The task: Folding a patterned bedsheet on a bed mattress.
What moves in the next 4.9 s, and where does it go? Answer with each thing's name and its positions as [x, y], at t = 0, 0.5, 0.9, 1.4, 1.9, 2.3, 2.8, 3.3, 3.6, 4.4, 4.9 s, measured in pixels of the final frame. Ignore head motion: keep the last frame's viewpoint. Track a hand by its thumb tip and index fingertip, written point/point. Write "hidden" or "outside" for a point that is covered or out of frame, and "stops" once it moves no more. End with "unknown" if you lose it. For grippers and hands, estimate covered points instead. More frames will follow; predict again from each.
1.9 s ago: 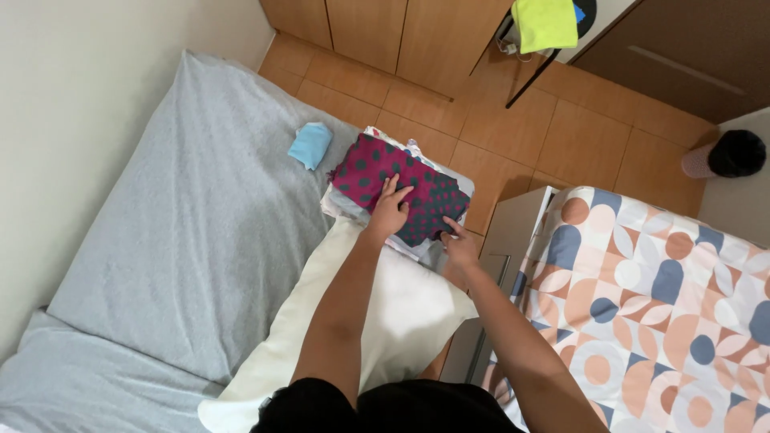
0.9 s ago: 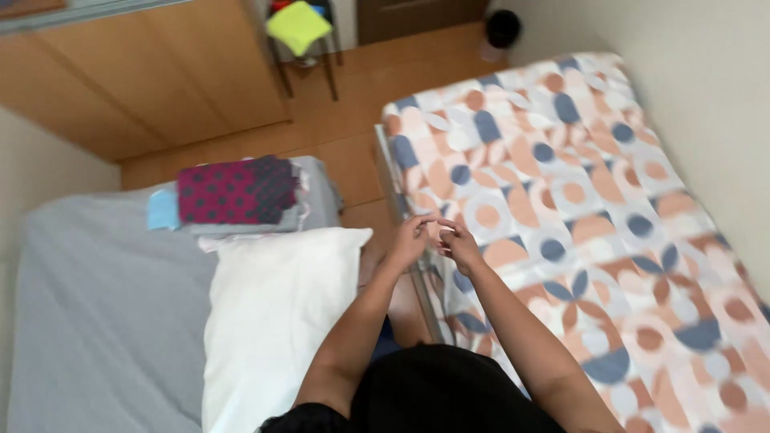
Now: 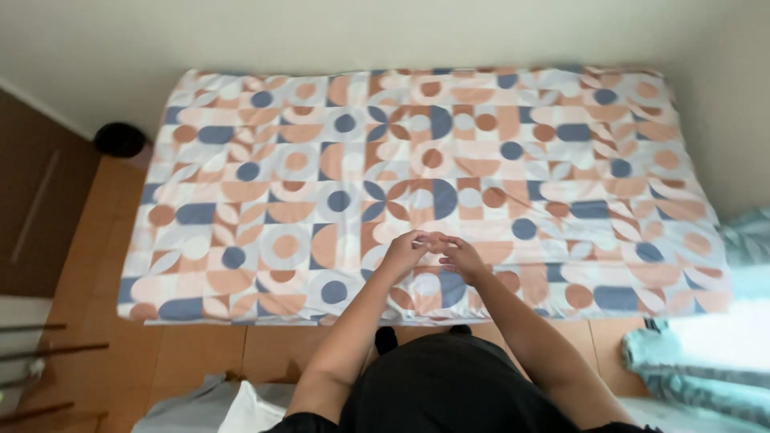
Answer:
peach and blue geometric bedsheet: [421, 192] [421, 192] [421, 192] [421, 192] [421, 192] [421, 192] [421, 192] [421, 192] [421, 192] [600, 117] [516, 133]
left hand: [429, 246]/[429, 236] [545, 253]/[545, 247] [591, 239]/[586, 236] [651, 239]/[640, 237] [712, 225]/[698, 228] [724, 220]/[712, 221] [763, 226]/[748, 222] [764, 231]/[752, 229] outside/[764, 213] [748, 171]/[753, 160] [723, 166]/[709, 160]
right hand: [443, 250]/[440, 239] [559, 257]/[559, 249] [619, 256]/[616, 253] [686, 248]/[667, 251] [737, 232]/[718, 235] [756, 241]/[745, 249] [765, 253]/[763, 253] [756, 265]/[752, 268] outside outside/[759, 153] [711, 149]/[708, 152]

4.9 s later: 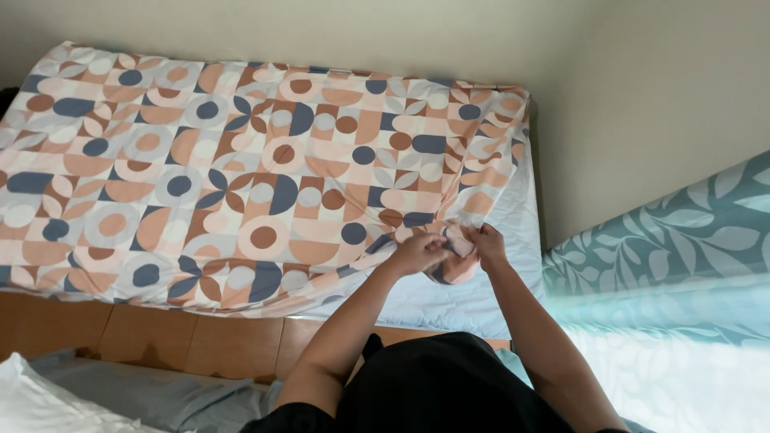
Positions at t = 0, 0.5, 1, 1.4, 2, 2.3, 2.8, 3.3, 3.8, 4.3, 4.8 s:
peach and blue geometric bedsheet: [247, 178] [283, 166] [313, 157] [305, 150] [232, 168] [215, 164] [205, 159] [194, 154] [199, 153] [194, 164] [171, 265]
white quilted mattress pad: [475, 283] [475, 283] [475, 283] [475, 283] [458, 198] [456, 189] [456, 189] [456, 189] [417, 151] [412, 152] [325, 148]
left hand: [448, 254]/[445, 242] [493, 183]/[484, 187] [505, 214]/[507, 213] [498, 223]/[497, 223] [418, 209]/[409, 201] [398, 191]/[389, 197] [382, 188]/[379, 183] [345, 163]/[342, 157] [321, 147]/[302, 139] [329, 155]/[323, 154] [323, 132]/[314, 122]
right hand: [470, 223]/[468, 226] [489, 214]/[486, 218] [522, 169]/[520, 178] [496, 177]/[496, 181] [442, 200]/[439, 202] [403, 213]/[402, 217] [400, 156]/[402, 161] [355, 178]/[349, 180] [356, 160]/[357, 162] [357, 143]/[355, 150] [326, 44]/[333, 50]

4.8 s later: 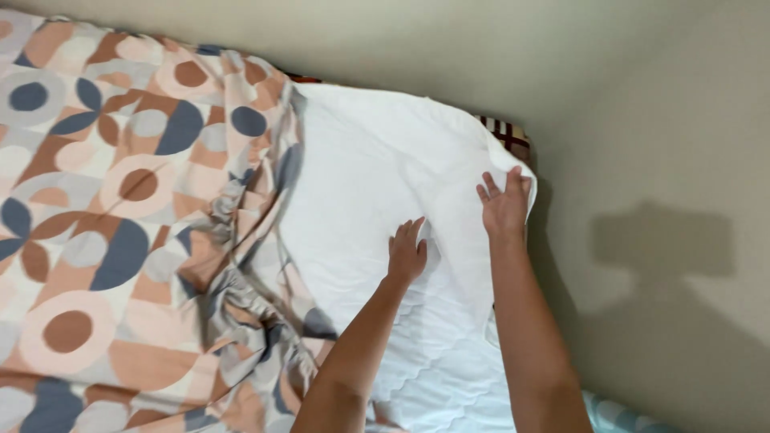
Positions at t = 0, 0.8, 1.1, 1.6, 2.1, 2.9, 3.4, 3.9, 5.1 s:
peach and blue geometric bedsheet: [138, 229] [138, 229] [138, 229] [138, 229] [76, 177] outside outside outside outside
white quilted mattress pad: [403, 229] [382, 196] [434, 210] [473, 213] stops
left hand: [422, 242]/[421, 219] [441, 181]/[436, 162] [480, 219]/[488, 204] [344, 232]/[329, 215] [291, 280]/[296, 279] [245, 272]/[260, 265] [269, 253]/[283, 246] [205, 388]/[215, 376] [58, 211]/[75, 220]
right hand: [519, 167]/[515, 167] [444, 156]/[442, 141] [484, 235]/[486, 216] [427, 281]/[426, 273] [337, 255]/[335, 251] [288, 371]/[277, 357] [318, 405]/[304, 398] [193, 359]/[217, 347] outside

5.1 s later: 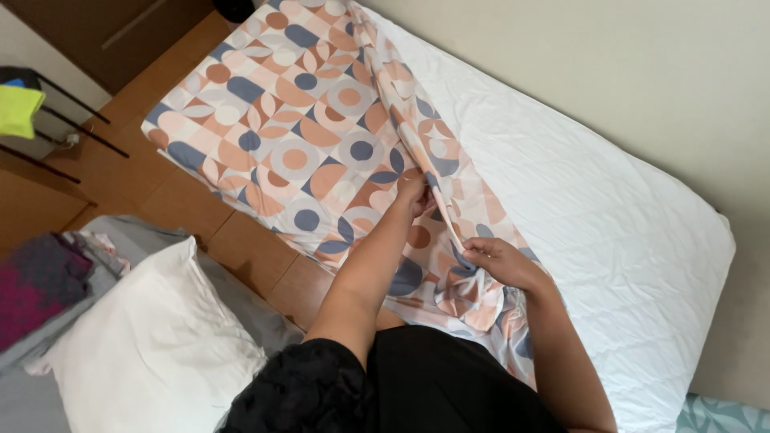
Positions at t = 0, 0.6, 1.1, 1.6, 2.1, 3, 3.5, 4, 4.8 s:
peach and blue geometric bedsheet: [343, 162] [304, 131] [303, 135] [294, 136] [275, 115] [190, 74] [211, 79] [205, 71] [199, 66]
left hand: [430, 170]/[435, 176] [375, 133]/[377, 134] [355, 168]/[357, 168] [309, 108]/[318, 122] [291, 72]/[290, 78] [182, 41]/[186, 43] [186, 36]/[197, 47] [218, 23]/[226, 30] outside
right hand: [465, 251]/[460, 255] [426, 139]/[426, 133] [353, 151]/[361, 160] [318, 148]/[319, 155] [308, 123]/[308, 131] [192, 30]/[212, 39] [202, 49]/[201, 54] [179, 37]/[179, 43] [195, 35]/[199, 43]

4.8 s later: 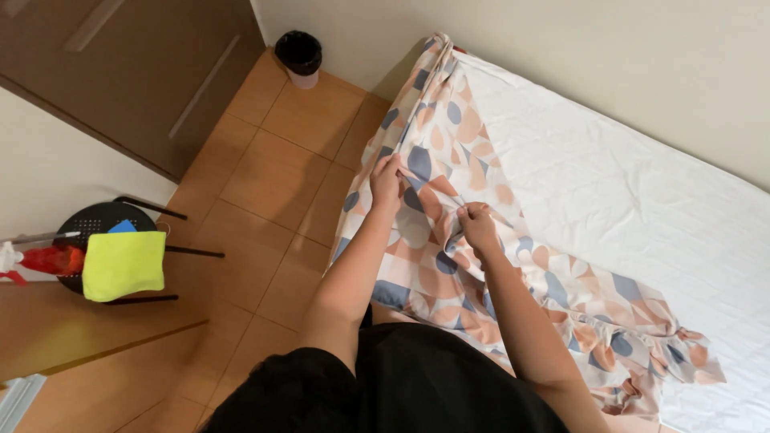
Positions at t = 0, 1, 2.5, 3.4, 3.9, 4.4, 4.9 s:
peach and blue geometric bedsheet: [463, 241] [487, 246] [523, 285] stops
left hand: [396, 153]/[401, 158] [487, 212]/[493, 202] [464, 222]/[466, 215] [455, 200]/[461, 199] [476, 163]/[480, 164] [483, 96]/[485, 100] [500, 95]/[501, 95]
right hand: [460, 209]/[458, 212] [571, 231]/[569, 227] [511, 235]/[511, 225] [489, 246]/[486, 241] [503, 217]/[500, 212] [502, 157]/[498, 154] [516, 139]/[511, 138]

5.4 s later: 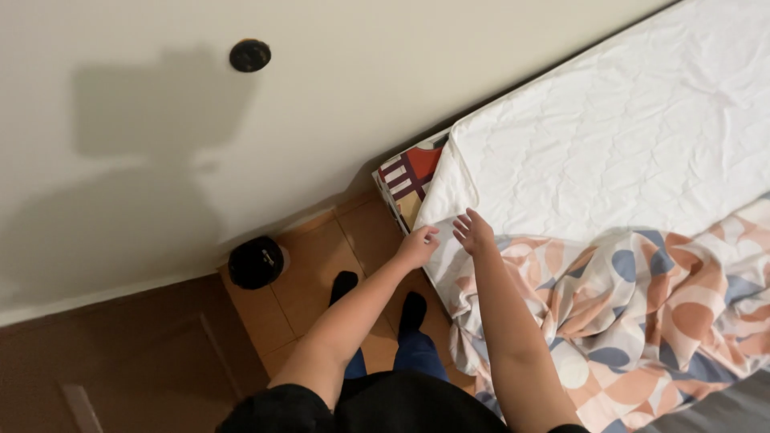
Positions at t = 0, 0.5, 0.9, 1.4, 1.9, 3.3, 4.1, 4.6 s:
peach and blue geometric bedsheet: [626, 313] [626, 313] [626, 313] [620, 341] [619, 295] [661, 290] [685, 290] [695, 291]
white quilted mattress pad: [620, 138] [583, 185] [577, 209] [695, 142] stops
left hand: [439, 242]/[437, 231] [420, 236]/[422, 217] [417, 263]/[422, 248] [476, 305]/[477, 286] [532, 336]/[535, 319] [564, 277]/[574, 273] [623, 317]/[624, 328] [598, 270]/[598, 284]
right hand: [470, 210]/[466, 209] [413, 194]/[418, 197] [420, 240]/[416, 238] [541, 341]/[568, 349] [591, 331]/[574, 323] [611, 325]/[618, 317] [658, 346]/[669, 340] [698, 319]/[701, 307]

